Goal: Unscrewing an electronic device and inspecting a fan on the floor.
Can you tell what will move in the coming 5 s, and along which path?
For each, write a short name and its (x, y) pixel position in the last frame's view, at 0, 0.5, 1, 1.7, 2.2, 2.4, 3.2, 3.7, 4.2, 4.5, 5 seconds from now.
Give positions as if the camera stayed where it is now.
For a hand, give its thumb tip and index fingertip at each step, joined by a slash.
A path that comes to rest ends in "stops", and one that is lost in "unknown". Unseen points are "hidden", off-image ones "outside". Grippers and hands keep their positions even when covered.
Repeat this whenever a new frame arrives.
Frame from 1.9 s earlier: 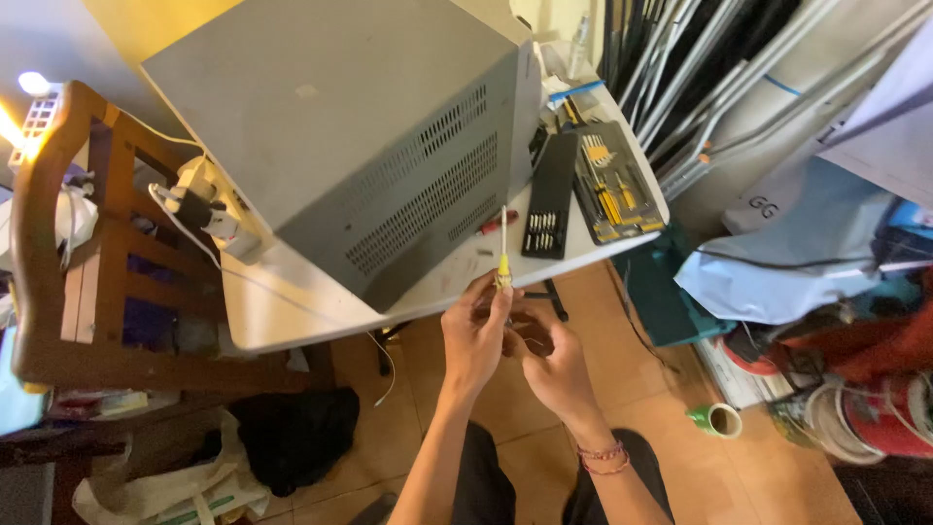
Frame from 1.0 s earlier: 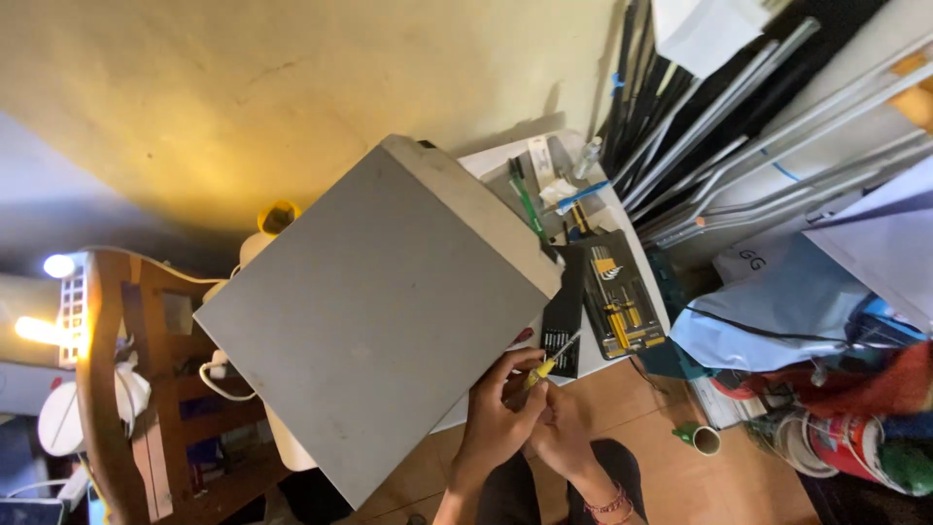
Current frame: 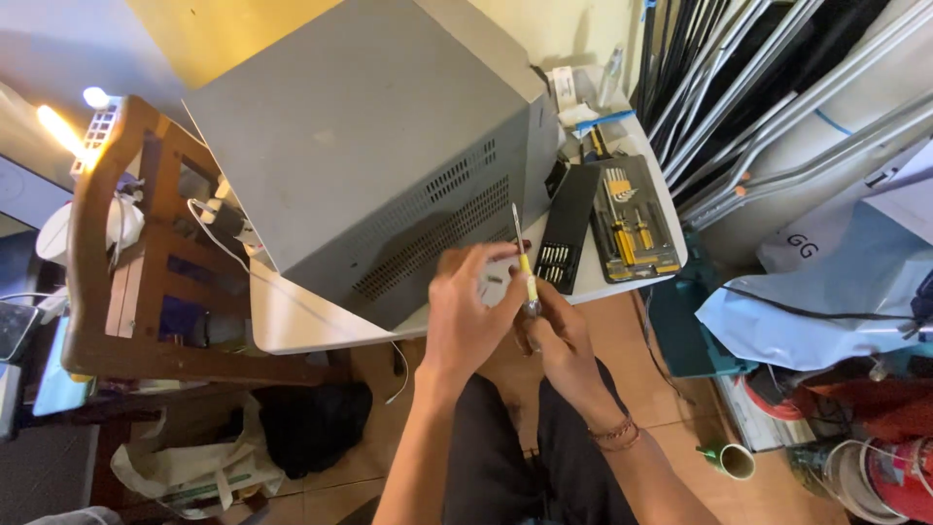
yellow screwdriver with clear handle: (526, 274) (555, 213) (556, 192) (555, 197) (553, 194) (561, 189) (559, 174) (570, 185) (565, 172) (569, 173) (576, 179)
left hand: (519, 277)/(512, 249) (502, 154)/(525, 63) (485, 162)/(527, 57) (485, 164)/(528, 58) (479, 161)/(526, 61) (476, 161)/(531, 64) (482, 153)/(538, 55) (531, 121)/(533, 70) (555, 94)/(550, 62) stops
right hand: (535, 317)/(515, 275) (558, 225)/(552, 210) (559, 210)/(558, 189) (559, 210)/(557, 192) (565, 207)/(552, 197) (583, 196)/(561, 193) (563, 200)/(558, 157) (583, 178)/(556, 166) (575, 177)/(557, 166) (572, 184)/(558, 164) (559, 148)/(536, 166)

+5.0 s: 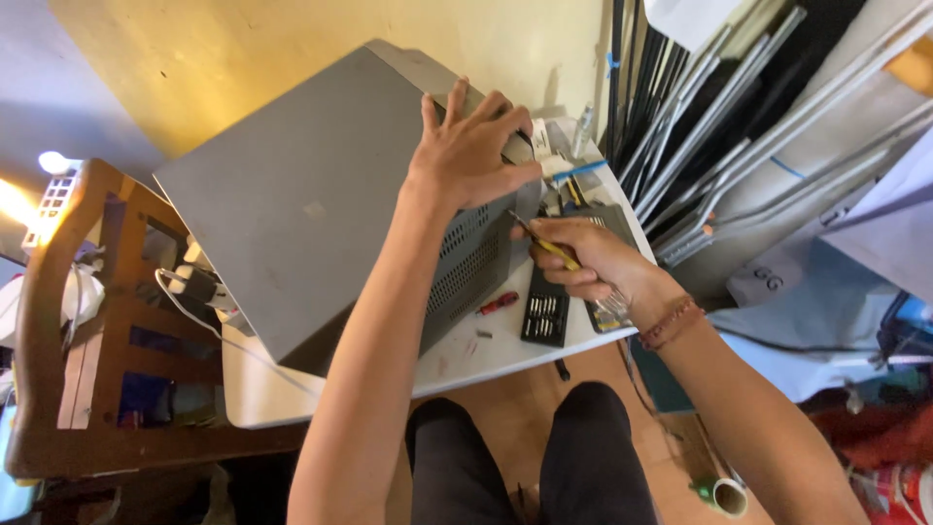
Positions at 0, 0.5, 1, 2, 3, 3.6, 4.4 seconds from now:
yellow screwdriver with clear handle: (555, 252) (538, 235) (534, 236) (549, 272) (534, 254) (533, 256) (542, 252)
left hand: (536, 173)/(525, 134) (531, 178)/(526, 136) (532, 178)/(524, 139) (525, 177)/(525, 137) stops
right hand: (538, 223)/(515, 239) (530, 233)/(525, 252) (530, 234)/(520, 258) (541, 239)/(514, 250) (539, 264)/(523, 234) (538, 267)/(521, 235) (548, 253)/(524, 234)

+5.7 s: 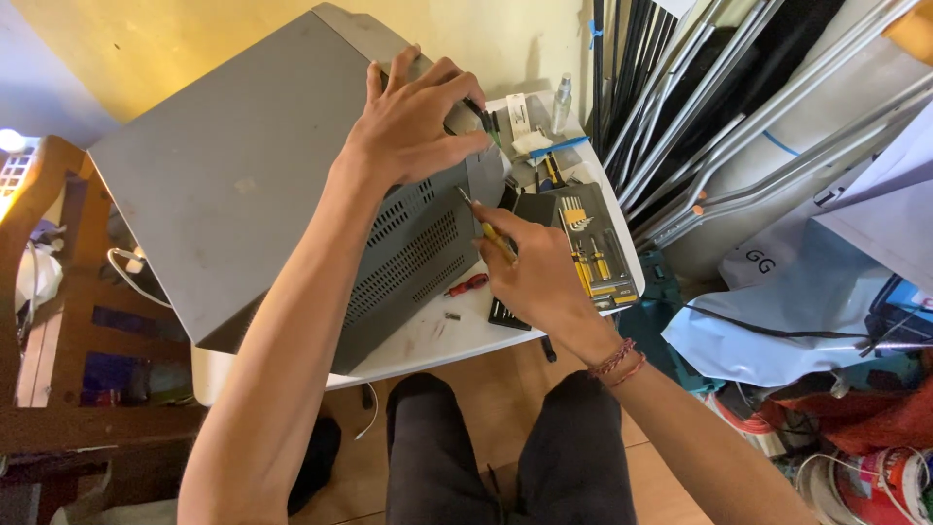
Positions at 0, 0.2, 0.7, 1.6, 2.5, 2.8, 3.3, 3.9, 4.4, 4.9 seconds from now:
yellow screwdriver with clear handle: (493, 235) (478, 215) (498, 232) (493, 245) (488, 239) (493, 239) (499, 251) (495, 257) stops
left hand: (476, 147)/(475, 109) (479, 148)/(477, 109) (439, 65)/(409, 19) (394, 38)/(338, 17) (389, 35)/(333, 15) (392, 34)/(336, 18) (396, 37)/(342, 21) (393, 41)/(340, 27) (395, 42)/(341, 28) (387, 134)/(352, 71)
right hand: (481, 244)/(473, 206) (486, 248)/(473, 205) (512, 248)/(484, 206) (508, 236)/(488, 236) (490, 250)/(482, 234) (493, 250)/(486, 227) (522, 239)/(500, 244) (511, 237)/(481, 229) (478, 258)/(477, 227) (495, 267)/(482, 234)

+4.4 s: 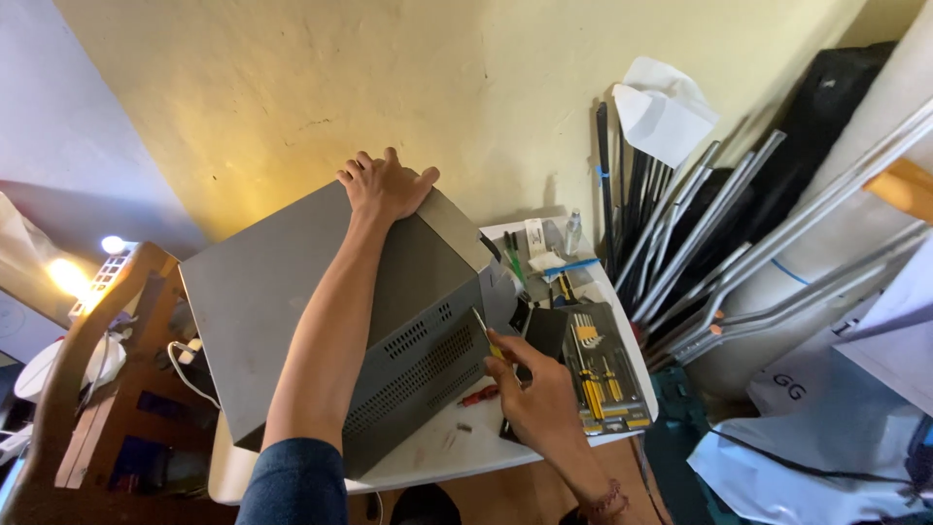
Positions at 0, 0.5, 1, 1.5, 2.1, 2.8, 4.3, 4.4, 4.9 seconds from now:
yellow screwdriver with clear handle: (497, 353) (497, 360) (400, 371) (418, 355) (420, 355) (415, 353) (392, 363) stops
left hand: (432, 176)/(391, 164) (419, 251)/(396, 202) (322, 379)/(298, 350) (316, 375)/(293, 349) stops
right hand: (490, 359)/(490, 331) (502, 371)/(493, 339) (395, 386)/(394, 359) (410, 373)/(418, 342) (418, 373)/(419, 344) (416, 365)/(410, 343) (382, 386)/(405, 350) stops

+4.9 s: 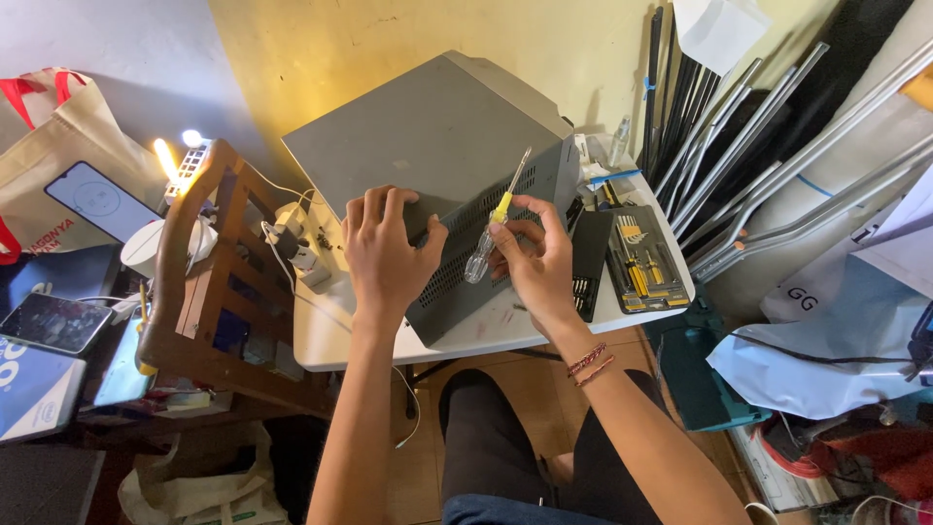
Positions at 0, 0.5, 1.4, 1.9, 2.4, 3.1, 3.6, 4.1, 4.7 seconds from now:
yellow screwdriver with clear handle: (500, 211) (502, 218) (533, 245) (516, 310) (505, 315) (383, 358) (340, 323) (342, 311) (368, 329)
left hand: (431, 220)/(411, 200) (429, 219)/(411, 200) (430, 220)/(412, 201) (429, 225)/(410, 204) (423, 268)/(408, 221) (427, 491)/(407, 467) outside outside (449, 396)/(451, 386)
right hand: (494, 229)/(507, 203) (495, 235)/(508, 210) (525, 254)/(535, 239) (510, 312)/(522, 301) (499, 324)/(496, 303) (382, 368)/(373, 346) (340, 343)/(332, 327) (346, 339)/(334, 313) (544, 194)/(563, 154)

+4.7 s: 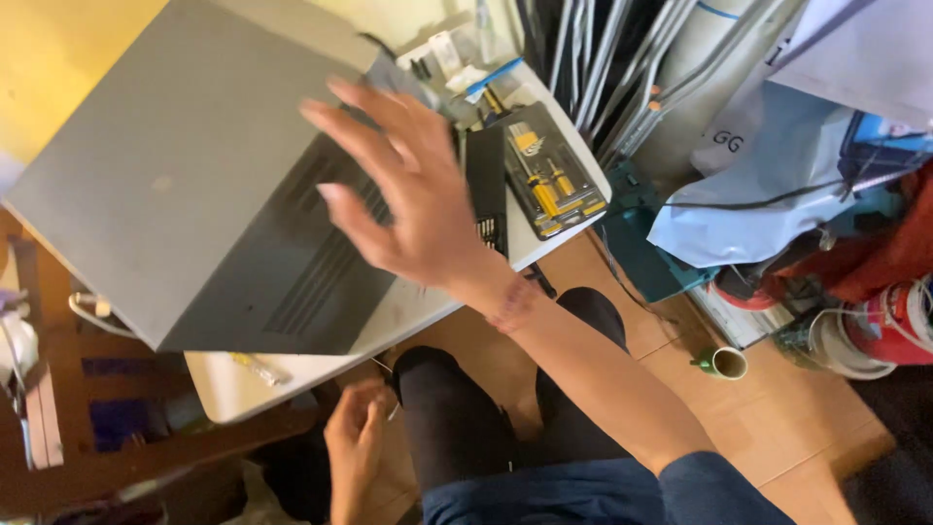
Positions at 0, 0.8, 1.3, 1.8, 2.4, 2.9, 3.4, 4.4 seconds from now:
left hand: (379, 398)/(379, 386) (271, 198)/(182, 102) (240, 194)/(188, 148) (115, 261)/(109, 249) (249, 326)/(168, 268) (249, 311)/(169, 262) (260, 327)/(196, 245) (339, 150)/(319, 65)
right hand: (326, 188)/(321, 124) (312, 196)/(291, 135) (322, 194)/(287, 133) (320, 203)/(282, 139) (325, 218)/(281, 141) (338, 209)/(285, 143) (371, 204)/(391, 61) (373, 190)/(394, 56)

